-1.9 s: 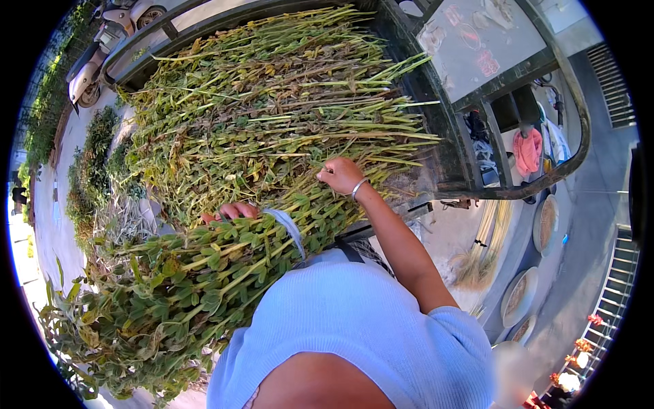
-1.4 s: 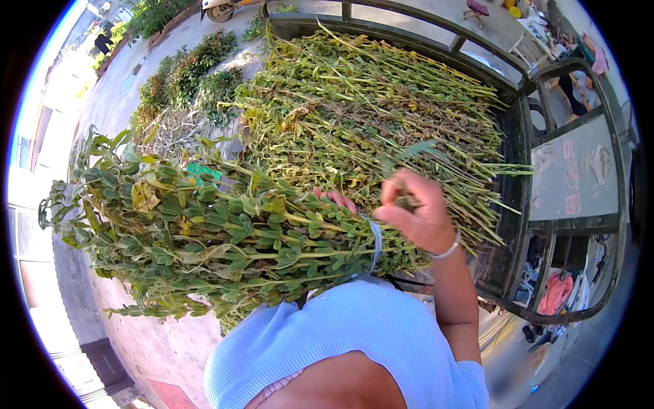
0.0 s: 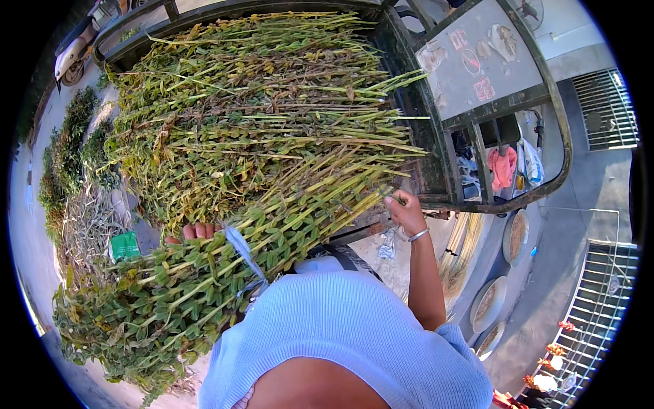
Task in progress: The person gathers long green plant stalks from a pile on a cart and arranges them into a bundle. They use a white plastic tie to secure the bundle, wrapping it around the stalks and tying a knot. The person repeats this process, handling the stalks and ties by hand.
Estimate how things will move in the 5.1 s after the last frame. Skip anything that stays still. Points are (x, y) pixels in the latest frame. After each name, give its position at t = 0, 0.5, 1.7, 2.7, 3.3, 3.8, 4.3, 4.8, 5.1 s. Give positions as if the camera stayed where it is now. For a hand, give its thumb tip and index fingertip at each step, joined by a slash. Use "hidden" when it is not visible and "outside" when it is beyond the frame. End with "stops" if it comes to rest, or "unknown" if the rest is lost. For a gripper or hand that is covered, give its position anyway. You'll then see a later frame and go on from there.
tied bundle of green stalks: (207, 274) (264, 354) (347, 348) (241, 305) stops
thin dry plant sprig: (386, 192) (383, 151) (223, 305) hidden hidden hidden hidden hidden hidden
left hand: (176, 246)/(200, 232) outside/(209, 394) (350, 348)/(340, 342) (270, 320)/(276, 310) (337, 275)/(341, 270) (314, 300)/(315, 295) (274, 307)/(278, 305) (285, 280)/(290, 283) (284, 269)/(287, 273)
right hand: (389, 197)/(395, 205) (390, 153)/(397, 166) (254, 302)/(239, 313) (265, 298)/(270, 289) (264, 280)/(255, 267) (260, 243)/(258, 237) (339, 207)/(341, 208) (362, 217)/(362, 219) (369, 212)/(369, 212)

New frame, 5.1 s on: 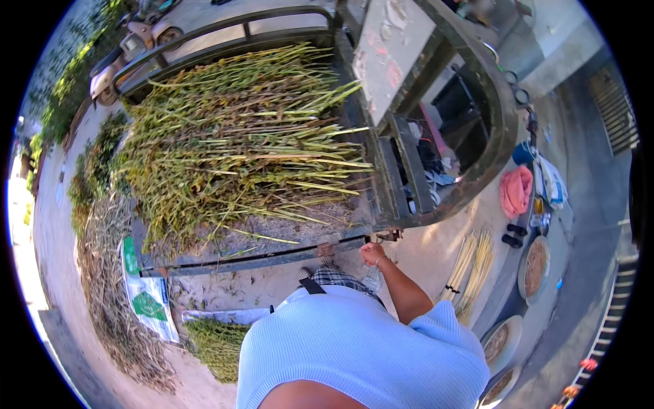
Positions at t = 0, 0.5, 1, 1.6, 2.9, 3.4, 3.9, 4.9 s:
white plastic tie: hidden hidden (421, 201) (452, 206) (525, 271) (454, 251) (337, 253) (252, 210)
left hand: (263, 317)/(268, 322) (256, 257)/(259, 262) (330, 263)/(327, 264) (436, 228)/(444, 206) (430, 209)/(427, 180) (448, 240)/(446, 246) (326, 234)/(338, 238) (235, 210)/(245, 213)
right hand: (360, 249)/(361, 250) (420, 268)/(418, 268) (428, 215)/(432, 211) (454, 212)/(452, 215) (529, 265)/(528, 263) (448, 269)/(446, 257) (374, 288)/(367, 285) (262, 205)/(256, 206)

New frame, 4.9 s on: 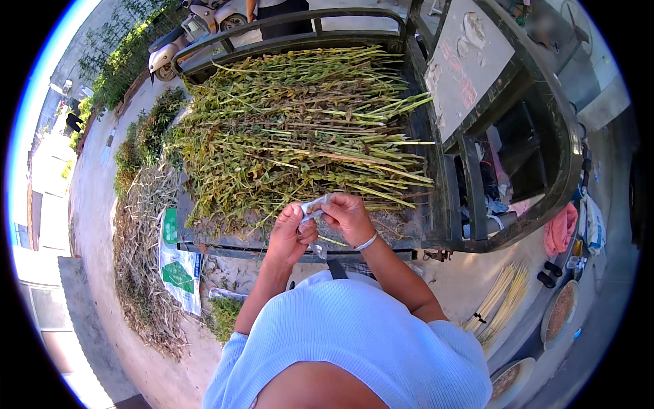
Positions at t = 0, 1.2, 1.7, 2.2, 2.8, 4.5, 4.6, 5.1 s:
white plastic tie: (313, 210) (287, 180) (271, 182) (266, 196) (260, 202) (281, 188) (282, 189) (270, 196)
left hand: (296, 207)/(305, 212) (280, 169)/(283, 179) (261, 170)/(266, 181) (247, 201)/(249, 214) (228, 199)/(233, 213) (272, 198)/(278, 192) (273, 202)/(280, 196) (265, 189)/(273, 188)
right hand: (324, 206)/(317, 206) (290, 175)/(284, 157) (280, 195)/(270, 177) (281, 181)/(293, 191) (294, 195)/(302, 202) (283, 192)/(274, 190) (284, 187)/(278, 188) (277, 197)/(275, 204)

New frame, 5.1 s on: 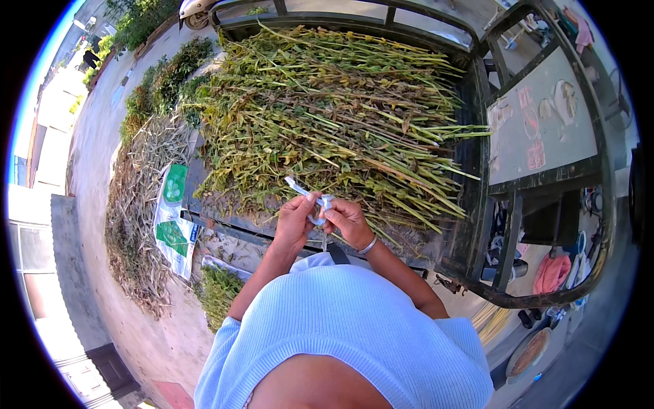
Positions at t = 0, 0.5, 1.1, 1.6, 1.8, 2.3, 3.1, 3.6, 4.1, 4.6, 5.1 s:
white plastic tie: (317, 207) (319, 202) (328, 214) (330, 202) (322, 193) (328, 208) (295, 216) (299, 203) (309, 199) (306, 202) (302, 212)
left hand: (311, 197)/(320, 197) (322, 214)/(318, 214) (323, 211)/(328, 208) (330, 193)/(330, 201) (307, 179)/(319, 182) (329, 221)/(319, 222) (288, 207)/(295, 209) (301, 205)/(298, 199) (306, 201)/(303, 199) (291, 191)/(300, 190) (273, 188)/(276, 193)
right hand: (326, 211)/(322, 218) (328, 195)/(329, 201) (336, 194)/(335, 191) (340, 204)/(329, 192) (348, 188)/(338, 184) (320, 199)/(329, 210) (310, 212)/(295, 204) (309, 204)/(304, 196) (314, 197)/(321, 195) (321, 200)/(319, 194) (320, 214)/(340, 219)

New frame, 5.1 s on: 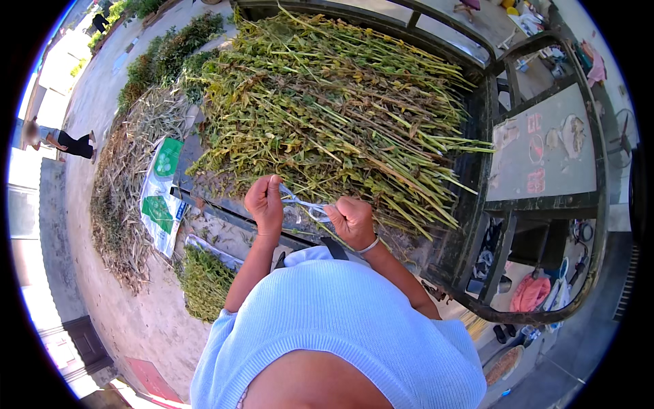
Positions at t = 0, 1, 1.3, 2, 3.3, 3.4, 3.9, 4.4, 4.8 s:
white plastic tie: (304, 204) (329, 208) (300, 196) (315, 188) (345, 59) (346, 64) (348, 66) (356, 59) (353, 69)
left hand: (276, 176)/(278, 182) (311, 219)/(308, 222) (270, 189)/(266, 193) (265, 200)/(262, 204) (324, 134)/(329, 138) (328, 131)/(333, 135) (328, 125)/(335, 128) (341, 83)/(343, 82) (334, 92)/(338, 91)
right hand: (323, 209)/(342, 216) (351, 177)/(357, 183) (346, 215)/(353, 219) (412, 186)/(417, 191) (390, 9)/(392, 7) (383, 27)/(385, 17) (364, 133)/(370, 113) (357, 159)/(360, 136) (357, 156)/(362, 132)

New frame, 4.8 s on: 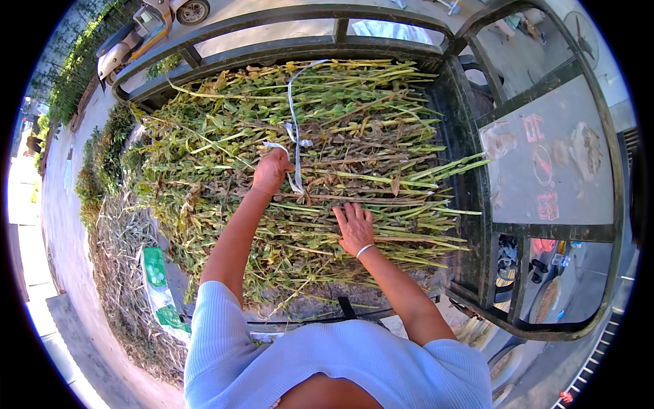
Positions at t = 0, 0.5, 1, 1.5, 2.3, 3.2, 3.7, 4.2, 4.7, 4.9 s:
loose bunch of green stalks: (307, 218) (304, 234) (288, 241) (286, 263) (330, 272) (331, 301) (332, 303) (340, 300) (337, 301) (338, 306)
left hand: (285, 171)/(289, 169) (277, 244)/(276, 237) (290, 256)/(300, 248) (333, 281)/(334, 279) (392, 282)/(396, 278) (388, 314)/(392, 300) (384, 314)/(389, 304) (389, 313)/(393, 308) (398, 315)/(399, 308) (393, 316)/(403, 307)
right hand: (344, 234)/(338, 207) (343, 243)/(340, 232) (344, 246)/(336, 225) (341, 278)/(344, 273) (412, 288)/(411, 275) (390, 294)/(388, 286) (386, 300)/(384, 291) (394, 307)/(389, 293) (396, 309)/(396, 302) (408, 323)/(404, 316)

